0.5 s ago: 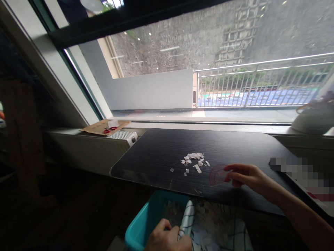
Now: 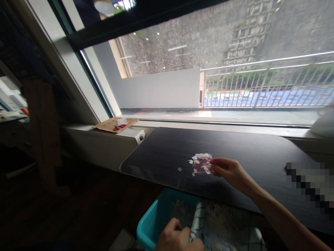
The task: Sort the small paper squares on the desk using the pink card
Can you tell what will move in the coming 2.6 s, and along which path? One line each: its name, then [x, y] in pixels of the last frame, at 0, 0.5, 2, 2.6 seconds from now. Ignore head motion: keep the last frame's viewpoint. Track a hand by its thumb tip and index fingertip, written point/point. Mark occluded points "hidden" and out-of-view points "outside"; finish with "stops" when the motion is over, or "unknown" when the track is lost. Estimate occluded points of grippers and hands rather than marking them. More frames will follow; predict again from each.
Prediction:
translucent pink card: [202, 166] [200, 175] [188, 170] [184, 182]
right hand: [210, 166]/[208, 165] [207, 175]/[204, 173] [197, 172]/[195, 172] [194, 182]/[192, 184]

